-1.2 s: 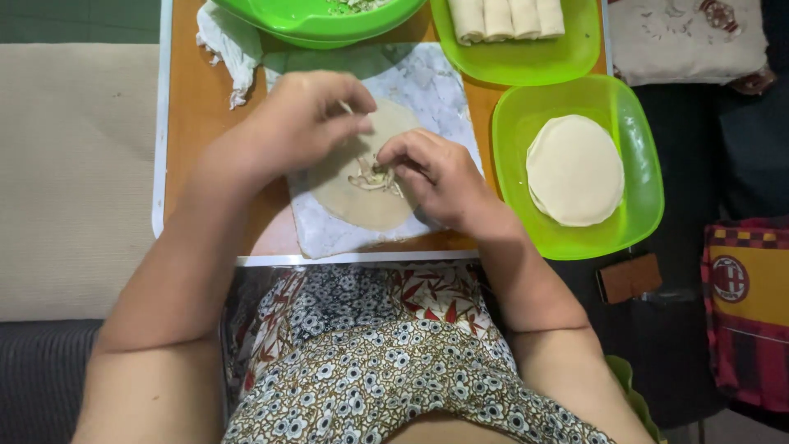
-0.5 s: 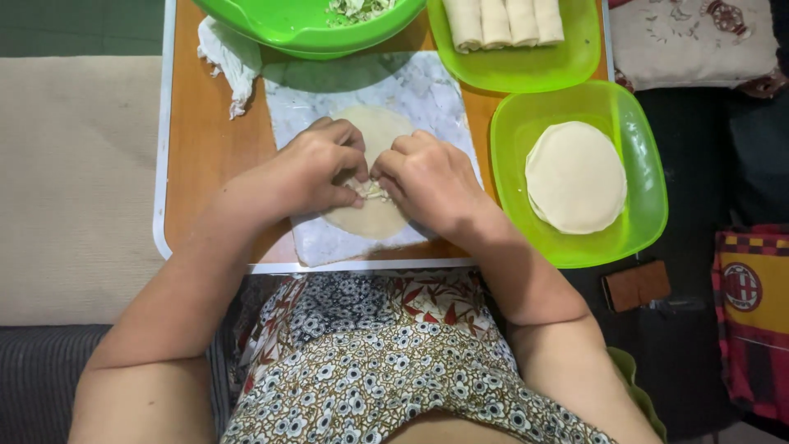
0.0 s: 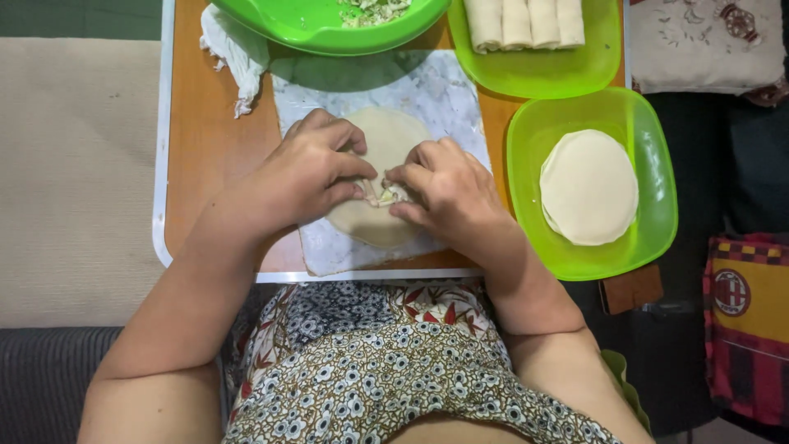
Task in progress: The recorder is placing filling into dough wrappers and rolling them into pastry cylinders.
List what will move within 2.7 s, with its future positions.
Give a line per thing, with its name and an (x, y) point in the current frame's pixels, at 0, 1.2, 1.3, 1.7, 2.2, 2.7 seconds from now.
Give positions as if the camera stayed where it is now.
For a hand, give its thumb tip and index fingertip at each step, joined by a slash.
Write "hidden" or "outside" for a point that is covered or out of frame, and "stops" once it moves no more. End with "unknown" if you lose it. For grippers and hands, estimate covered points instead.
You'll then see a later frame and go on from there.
left hand: (360, 200)/(373, 176) (365, 207)/(362, 193) (368, 204)/(363, 193) (370, 204)/(362, 183) (364, 193)/(371, 176) (371, 206)/(383, 182)
right hand: (395, 213)/(392, 177) (398, 194)/(397, 171) (400, 191)/(395, 172) (404, 185)/(401, 171) (408, 180)/(407, 172) (395, 190)/(403, 185)

